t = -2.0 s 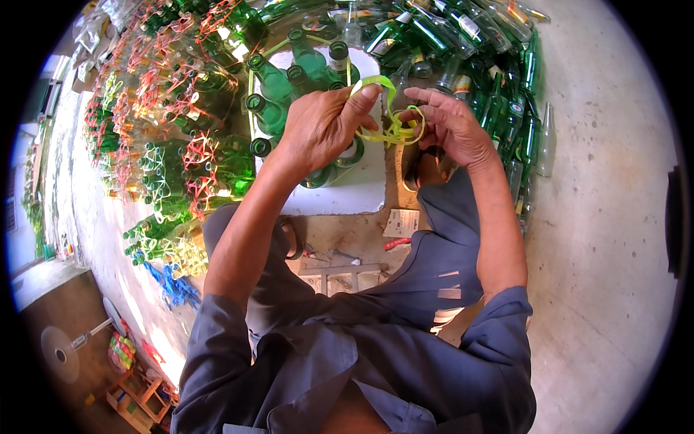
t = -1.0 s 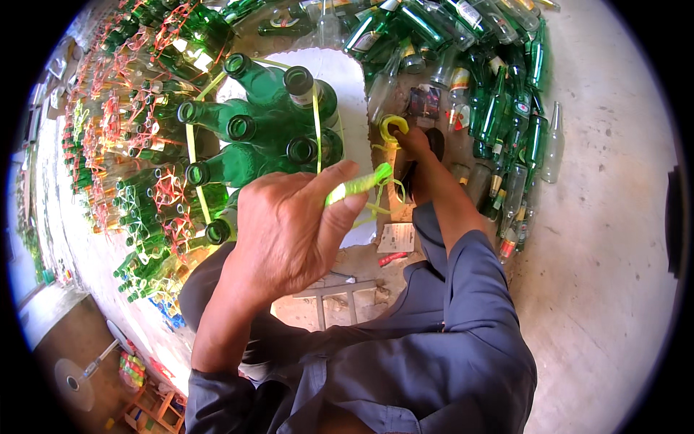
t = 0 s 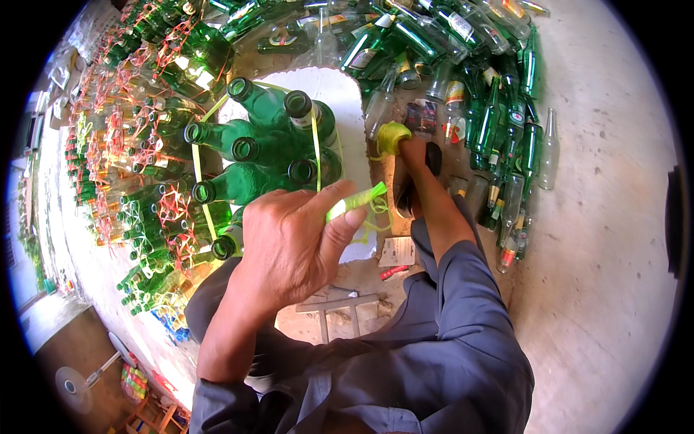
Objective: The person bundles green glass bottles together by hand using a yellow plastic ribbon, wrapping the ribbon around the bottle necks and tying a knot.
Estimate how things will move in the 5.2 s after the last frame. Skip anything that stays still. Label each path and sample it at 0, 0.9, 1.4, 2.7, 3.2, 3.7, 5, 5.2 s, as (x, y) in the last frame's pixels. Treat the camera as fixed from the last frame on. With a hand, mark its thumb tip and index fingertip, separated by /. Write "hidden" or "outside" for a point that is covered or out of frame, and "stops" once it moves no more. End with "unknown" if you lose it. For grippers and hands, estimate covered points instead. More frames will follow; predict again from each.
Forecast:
roll of yellow plastic ribbon: (393, 138) (400, 152) (426, 139) (438, 283) (345, 247) (356, 223) (444, 185) (429, 214)
yellow plastic ribbon strand: (363, 200) (367, 211) (379, 213) (367, 207) (346, 192) (367, 228) (355, 212) (366, 218)
left hand: (356, 211)/(340, 194) (358, 176)/(343, 174) (349, 172)/(354, 163) (350, 171)/(349, 165) (353, 180)/(357, 167) (385, 265)/(381, 224) (389, 295)/(386, 241) (409, 261)/(375, 174)
right hand: (400, 140)/(402, 141) (416, 144)/(417, 136) (438, 136)/(437, 131) (423, 237)/(407, 213) (349, 226)/(350, 231) (364, 199)/(363, 190) (435, 158)/(425, 143) (417, 183)/(412, 154)

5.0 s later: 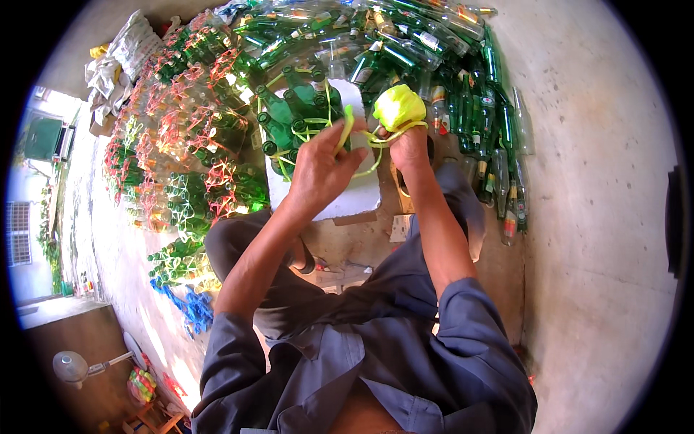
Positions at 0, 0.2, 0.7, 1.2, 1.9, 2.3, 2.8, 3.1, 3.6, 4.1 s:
roll of yellow plastic ribbon: (399, 109) (386, 114) (364, 115) (377, 192) (400, 236) (399, 239) (398, 243) (391, 239) hidden hidden
yellow plastic ribbon strand: (349, 132) (356, 134) (392, 147) (375, 129) (357, 174) (372, 167) (369, 162) (371, 153) (369, 141) (369, 139)
left hand: (369, 158)/(362, 124) (381, 143)/(353, 96) (362, 124)/(340, 103) (366, 196)/(355, 159) (398, 240)/(391, 224) (386, 255)/(390, 248) (380, 257)/(381, 250) (344, 177)/(353, 156) (327, 154)/(340, 127) (325, 149)/(334, 131)
right hand: (400, 108)/(393, 102) (387, 118)/(382, 104) (379, 127)/(370, 112) (404, 133)/(404, 134) (357, 151)/(352, 143) (359, 138)/(360, 146) (353, 135)/(356, 144) (355, 129)/(364, 138) (354, 125)/(379, 132) (354, 115)/(377, 121)

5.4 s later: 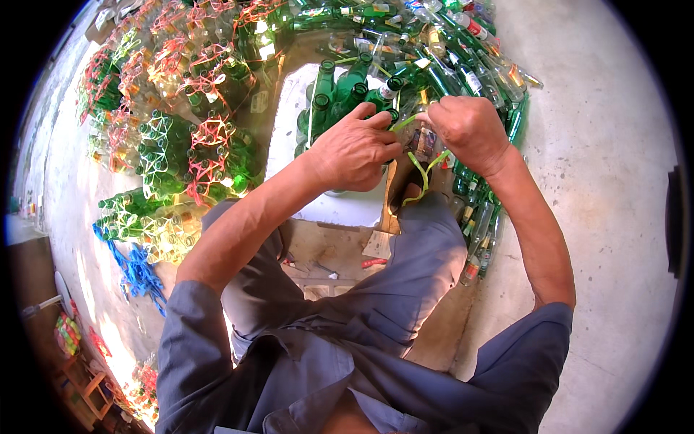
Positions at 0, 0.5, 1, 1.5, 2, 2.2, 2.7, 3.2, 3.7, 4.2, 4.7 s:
yellow plastic ribbon strand: (418, 136) (403, 138) (395, 113) (389, 105) (387, 108) (384, 109) (380, 104) (371, 103) (397, 107) (402, 118) (401, 109)
left hand: (374, 164)/(384, 156) (375, 165)/(383, 157) (371, 165)/(382, 155) (379, 110)/(379, 106) (380, 104)/(378, 99) (381, 108)/(380, 96) (364, 103)/(364, 91) (341, 75)/(344, 73) (363, 90)/(368, 79) (386, 129)/(398, 111) (386, 127)/(388, 113)
right hand: (423, 121)/(444, 123) (379, 93)/(398, 93) (398, 102)/(401, 116) (383, 105)/(382, 118) (377, 107)/(377, 96) (374, 106)/(375, 95) (377, 108)/(383, 117) (379, 102)/(384, 115) (400, 100)/(403, 109) (402, 105)/(405, 111) (404, 107)/(412, 115)

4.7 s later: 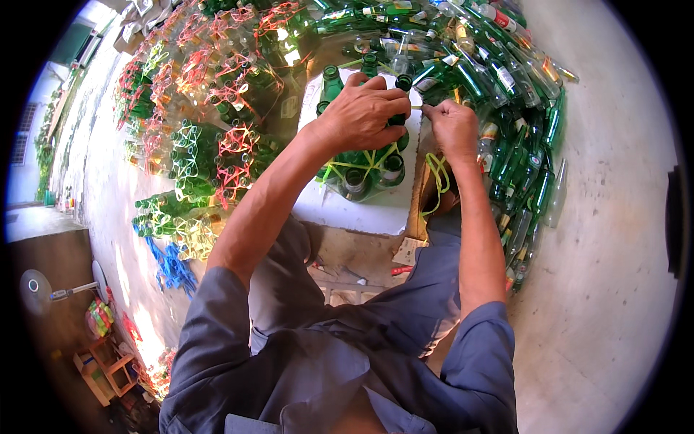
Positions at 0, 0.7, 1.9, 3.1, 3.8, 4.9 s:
yellow plastic ribbon strand: (421, 111) (436, 99) (456, 164) (414, 196) (384, 205) (376, 235)
left hand: (400, 131)/(401, 116) (403, 130)/(405, 115) (444, 200)/(448, 190) (412, 208)/(405, 221) (360, 191)/(375, 202) (365, 226)/(371, 230)
right hand: (423, 108)/(433, 116) (430, 81)/(442, 80) (430, 92)/(438, 98) (432, 118)/(440, 131) (428, 144)/(427, 157) (402, 200)/(401, 207)

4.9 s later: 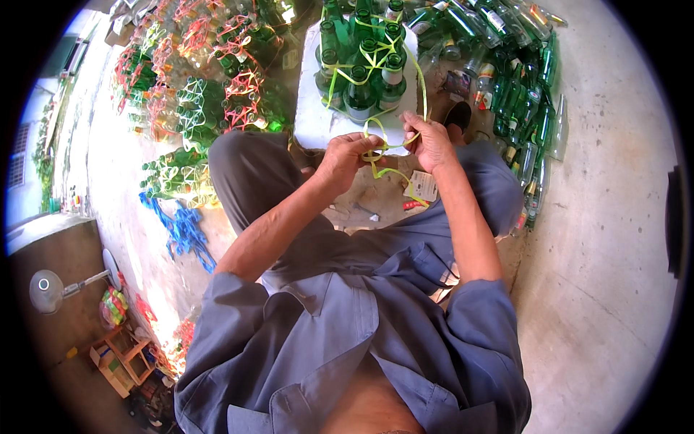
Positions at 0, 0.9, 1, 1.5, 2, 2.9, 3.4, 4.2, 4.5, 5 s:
roll of yellow plastic ribbon: hidden hidden hidden hidden (438, 193) (438, 193) (438, 193) (438, 193) (441, 200) (444, 207)
yellow plastic ribbon strand: (385, 148) (393, 154) (395, 153) (398, 155) (388, 154) (386, 163) stops
left hand: (373, 137)/(380, 143) (364, 130)/(370, 139) (360, 125)/(368, 135) (362, 129)/(368, 132) (374, 134)/(374, 136) (387, 159)/(387, 163) (387, 161)/(386, 165) (383, 157)/(382, 162) (386, 162)/(384, 169) (384, 164)/(383, 170)
right hand: (407, 112)/(407, 122) (411, 161)/(408, 168) (415, 160)/(412, 166) (418, 155)/(417, 160) (402, 160)/(401, 165) (388, 166)/(388, 173) (535, 187)/(534, 183) (478, 183)/(480, 177) (445, 183)/(444, 191) (445, 197)/(444, 203)

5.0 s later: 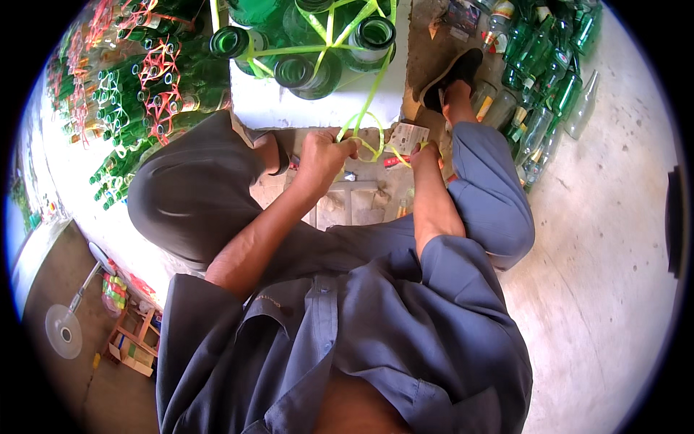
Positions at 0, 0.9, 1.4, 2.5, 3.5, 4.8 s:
roll of yellow plastic ribbon: (432, 152) (434, 130) (453, 133) (363, 136) stops
yellow plastic ribbon strand: (367, 139) (364, 132) (359, 134) (341, 109) (334, 149) (334, 149)
left hand: (358, 142)/(356, 148) (353, 133)/(353, 138) (344, 131)/(342, 136) (337, 132)/(339, 131) (347, 141)/(348, 132) (341, 140)/(342, 132)
right hand: (434, 144)/(432, 149) (420, 118)/(430, 122) (440, 132)/(444, 133) (358, 169)/(360, 165) (368, 157)/(358, 157) (391, 137)/(393, 129)

